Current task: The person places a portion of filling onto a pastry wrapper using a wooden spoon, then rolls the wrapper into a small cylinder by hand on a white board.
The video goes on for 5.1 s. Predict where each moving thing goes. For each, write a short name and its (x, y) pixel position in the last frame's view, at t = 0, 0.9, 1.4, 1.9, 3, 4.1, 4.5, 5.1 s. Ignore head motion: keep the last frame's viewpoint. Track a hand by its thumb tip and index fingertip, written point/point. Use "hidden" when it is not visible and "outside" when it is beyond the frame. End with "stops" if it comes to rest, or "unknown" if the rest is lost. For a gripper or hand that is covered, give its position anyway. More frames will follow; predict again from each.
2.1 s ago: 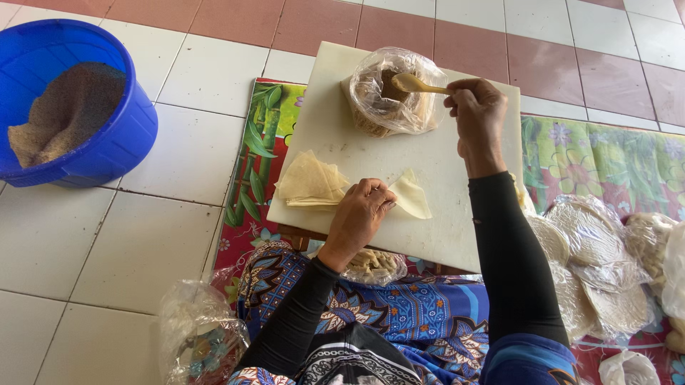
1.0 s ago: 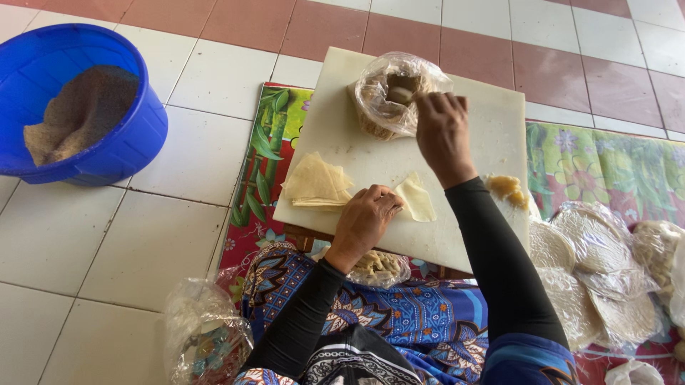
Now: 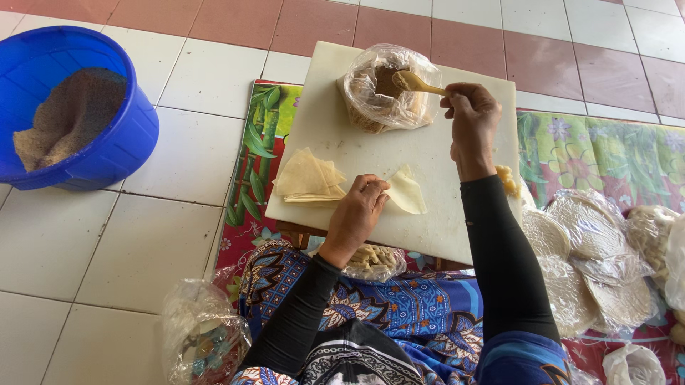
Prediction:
wooden spoon: (422, 86) (419, 197) (429, 191) (415, 97) (404, 101) stops
left hand: (387, 197)/(385, 186) (375, 191)/(378, 182) (382, 189)/(379, 181) (385, 189)/(384, 184) (391, 195)/(395, 180) (392, 209)/(398, 196) (393, 202)/(400, 194) (398, 189)/(396, 178)
right hand: (455, 93)/(447, 88) (451, 204)/(447, 202) (461, 198)/(456, 192) (443, 99)/(433, 98) (421, 205)/(421, 196) (404, 219)/(400, 198) (404, 213)/(404, 203) (405, 195)/(407, 190)

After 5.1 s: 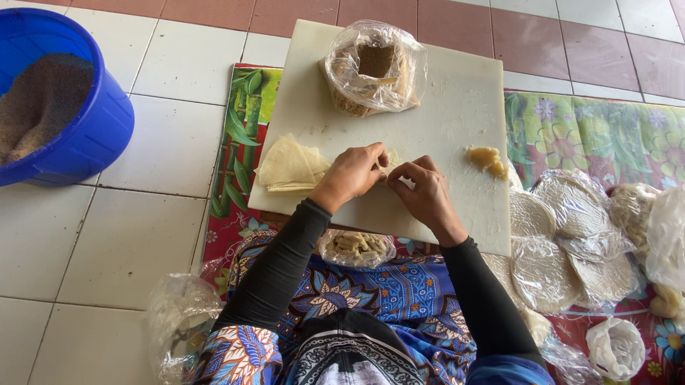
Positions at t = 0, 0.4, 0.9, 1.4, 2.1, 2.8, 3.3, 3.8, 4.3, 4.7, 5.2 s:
triangular pastry wrapper: (390, 169) (390, 168) (392, 164) (390, 163) (389, 160) (385, 157) (385, 150) (382, 139) (392, 148) (385, 236) hidden
left hand: (383, 175)/(380, 164) (382, 174)/(382, 168) (384, 171)/(387, 166) (386, 168)/(380, 163) (383, 163)/(378, 160) (375, 141)/(369, 139) (371, 141)/(368, 137) (372, 142)/(370, 138) (386, 148)/(390, 136) (369, 222)/(361, 203) (279, 165)/(267, 160)
right hand: (390, 180)/(392, 175) (388, 183)/(388, 180) (391, 182)/(392, 175) (391, 177)/(389, 173) (392, 167)/(393, 164) (404, 177)/(396, 153) (420, 153)/(396, 140) (393, 148)/(391, 136) (397, 159)/(400, 143) (390, 242)/(392, 235) (359, 255)/(359, 243)

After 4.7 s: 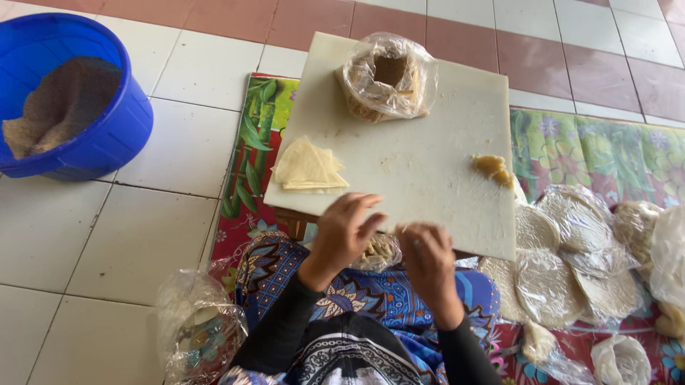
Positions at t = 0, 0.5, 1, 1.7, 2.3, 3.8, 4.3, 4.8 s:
wooden spoon: (401, 92) (401, 92) (401, 92) (401, 92) (401, 92) (397, 85) (413, 82) (406, 79)
triangular pastry wrapper: hidden (308, 152) (378, 136) (406, 181) stops
left hand: (383, 216)/(376, 198) (297, 160)/(286, 154) (375, 135)/(369, 131) (392, 197)/(389, 190) (389, 195)/(391, 189) (387, 191)/(383, 180) (389, 192)/(386, 184) (382, 192)/(384, 181)
right hand: (401, 237)/(403, 230) (368, 252)/(369, 241) (421, 278)/(423, 270) (500, 193)/(491, 176) (447, 177)/(424, 166) (400, 89)/(394, 80) (408, 78)/(406, 78) (430, 76)/(433, 75)

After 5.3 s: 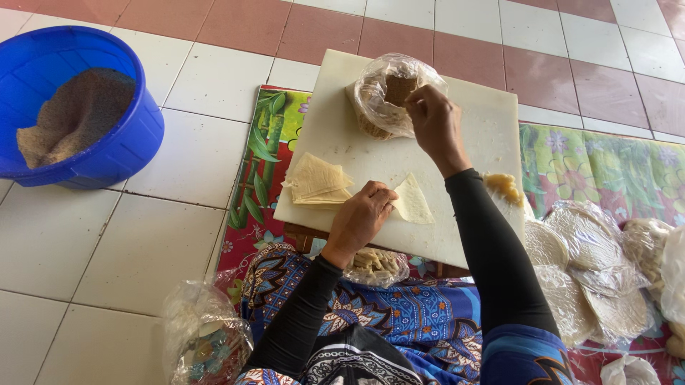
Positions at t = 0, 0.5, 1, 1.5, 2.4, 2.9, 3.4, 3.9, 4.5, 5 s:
wooden spoon: (412, 102) (422, 95) (447, 175) (426, 208) (408, 91) stops
left hand: (392, 207)/(394, 197) (388, 200)/(392, 190) (387, 198)/(392, 189) (386, 197)/(389, 190) (391, 199)/(394, 191) (396, 201)/(394, 193) (407, 205)/(406, 198) (405, 204)/(403, 196) (401, 206)/(404, 194) (399, 210)/(404, 199)
right hand: (412, 99)/(412, 103) (448, 99)/(450, 97) (479, 184)/(480, 179) (454, 223)/(453, 214) (418, 103)/(403, 92) (435, 223)/(436, 212) (434, 223)/(438, 214) (431, 211)/(429, 202) (413, 207)/(420, 196) (415, 213)/(411, 203)

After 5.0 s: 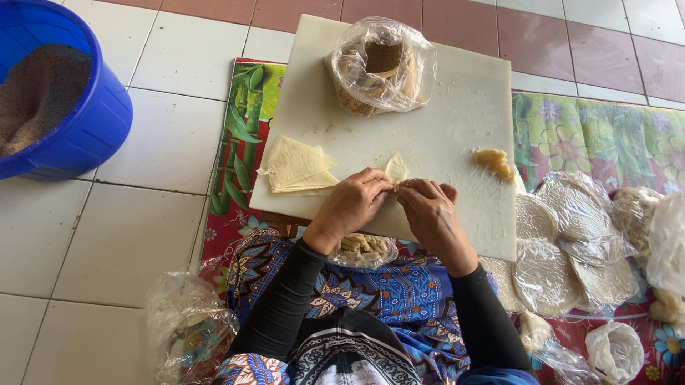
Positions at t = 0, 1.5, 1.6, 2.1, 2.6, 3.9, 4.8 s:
left hand: (384, 198)/(389, 186) (389, 176)/(387, 170) (389, 176)/(387, 170) (384, 183)/(391, 178) (382, 181)/(388, 175) (385, 175)/(385, 167) (379, 173)/(384, 164)
right hand: (400, 200)/(396, 190) (400, 185)/(400, 179) (402, 186)/(402, 181) (398, 188)/(396, 182) (397, 183)/(396, 180) (397, 178)/(396, 172) (398, 176)/(397, 173)

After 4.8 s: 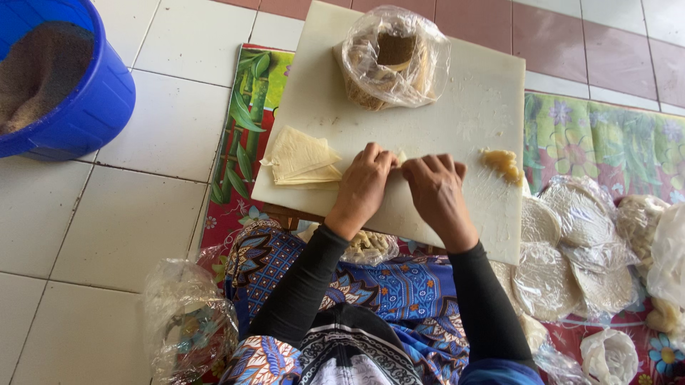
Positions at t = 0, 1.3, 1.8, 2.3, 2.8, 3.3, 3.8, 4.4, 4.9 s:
triangular pastry wrapper: (399, 160) (390, 152) (386, 162) (369, 261) hidden hidden hidden hidden hidden
left hand: (387, 170)/(392, 161) (371, 168)/(371, 158) (373, 172)/(373, 161) (295, 170)/(288, 158) (304, 174)/(295, 162) (308, 165)/(300, 155) (299, 156)/(293, 158) (305, 158)/(305, 140) (321, 159)/(308, 158)
right hand: (406, 173)/(405, 170) (414, 170)/(395, 146) (393, 166)/(395, 160) (374, 268)/(375, 255) (365, 266)/(363, 254) (415, 284)/(416, 274) (424, 284)/(427, 276) stops

